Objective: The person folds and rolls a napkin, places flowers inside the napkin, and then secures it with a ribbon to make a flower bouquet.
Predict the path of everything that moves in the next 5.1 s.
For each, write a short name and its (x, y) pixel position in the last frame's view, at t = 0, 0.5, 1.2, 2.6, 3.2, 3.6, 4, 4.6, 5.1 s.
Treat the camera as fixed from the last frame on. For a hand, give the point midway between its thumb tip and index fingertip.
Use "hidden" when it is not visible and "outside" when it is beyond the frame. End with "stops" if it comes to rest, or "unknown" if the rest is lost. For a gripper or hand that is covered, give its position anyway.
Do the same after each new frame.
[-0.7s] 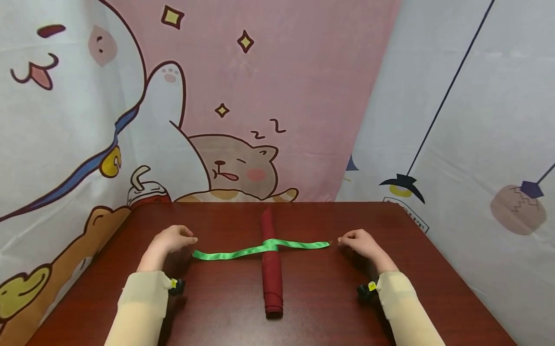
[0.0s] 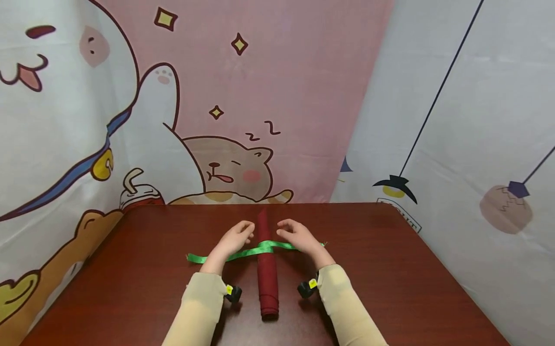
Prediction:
left hand: (260, 227) (266, 240) (264, 248) stops
right hand: (284, 229) (277, 235) (278, 241) (278, 242) (280, 243) (285, 240) (286, 239) (287, 238) (275, 246)

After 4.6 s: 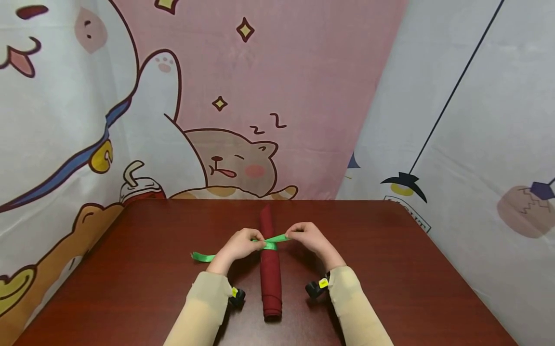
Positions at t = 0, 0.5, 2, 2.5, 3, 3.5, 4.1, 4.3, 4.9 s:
right hand: (292, 236) (279, 245) (283, 247) (273, 252) (273, 249) (283, 244) (278, 246) (276, 247) (281, 245)

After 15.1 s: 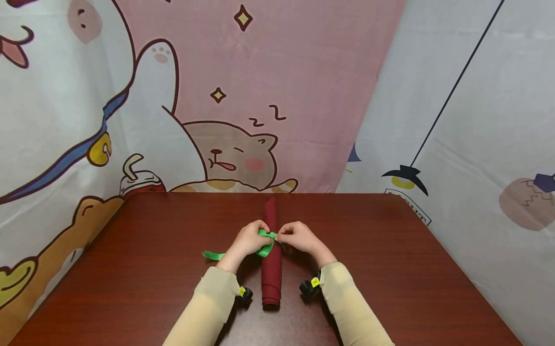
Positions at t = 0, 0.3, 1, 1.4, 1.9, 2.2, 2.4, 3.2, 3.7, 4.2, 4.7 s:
left hand: (276, 238) (277, 238) (277, 238) (278, 237) (273, 236) (262, 237) (258, 238) (244, 252) (240, 253) (236, 252) (234, 248)
right hand: (283, 240) (284, 235) (282, 237) (288, 233) (291, 235) (293, 238) (294, 239) (309, 240) (317, 237) (323, 234) (326, 232)

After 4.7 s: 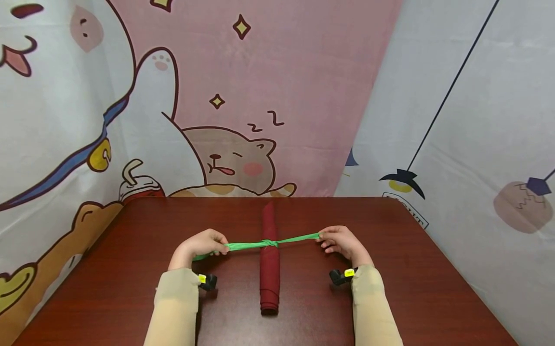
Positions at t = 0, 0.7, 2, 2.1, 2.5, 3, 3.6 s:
left hand: (233, 252) (224, 246) (199, 246) (197, 246) (193, 248) stops

